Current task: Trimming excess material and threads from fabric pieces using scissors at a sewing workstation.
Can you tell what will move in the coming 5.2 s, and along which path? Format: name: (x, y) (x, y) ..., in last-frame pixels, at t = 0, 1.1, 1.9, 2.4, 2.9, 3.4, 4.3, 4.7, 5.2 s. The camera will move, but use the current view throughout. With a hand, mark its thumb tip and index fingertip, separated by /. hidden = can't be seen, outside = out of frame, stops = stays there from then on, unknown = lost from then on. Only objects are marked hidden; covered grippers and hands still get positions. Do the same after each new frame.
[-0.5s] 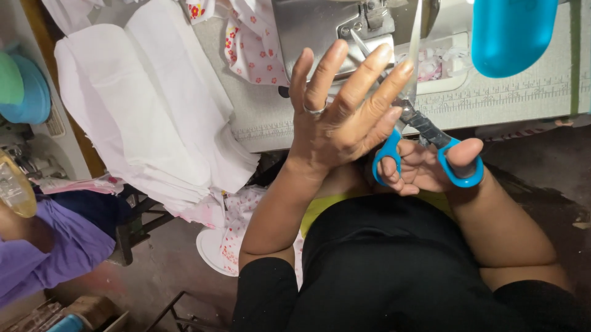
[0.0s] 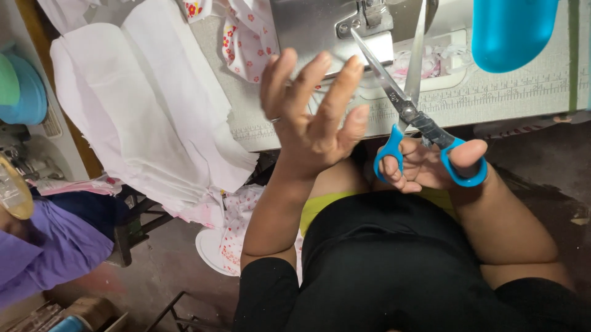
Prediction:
blue-handled scissors: (410, 114) (290, 158) (288, 152) (222, 133) (209, 94) (275, 136) (286, 145) (278, 143) (285, 141)
white fabric pieces: (185, 92) (172, 151) (164, 158) (157, 160) (165, 153) (171, 152) (170, 154) (179, 149) (178, 149)
left hand: (363, 106)/(353, 66) (207, 128)/(202, 131) (204, 137)/(194, 138) (190, 134)/(184, 142) (193, 127)/(205, 128) (206, 130)/(198, 132) (209, 131)/(203, 133) (208, 125)/(206, 117) (217, 127)/(210, 122)
right hand: (480, 145)/(389, 171) (316, 169)/(309, 192) (316, 169)/(311, 188) (239, 136)/(246, 171) (197, 83)/(236, 104) (299, 150)/(298, 173) (314, 160)/(308, 183) (305, 155)/(301, 184) (312, 154)/(307, 181)

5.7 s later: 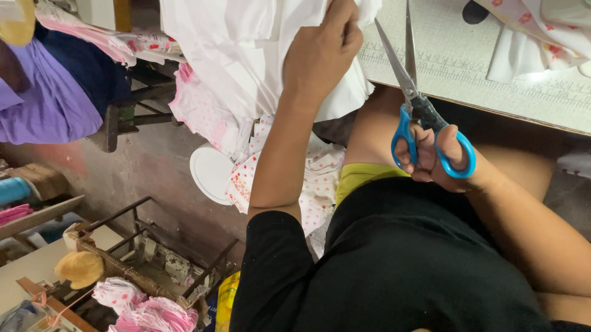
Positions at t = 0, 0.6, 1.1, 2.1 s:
blue-handled scissors: (414, 98) (407, 94) (413, 95) (381, 31)
left hand: (344, 36)/(345, 29) (352, 32)/outside (354, 37)/(348, 23) (317, 21)/(316, 29)
right hand: (457, 131)/(403, 154) (448, 126)/(396, 150) (453, 127)/(402, 151) (423, 41)/(364, 96)

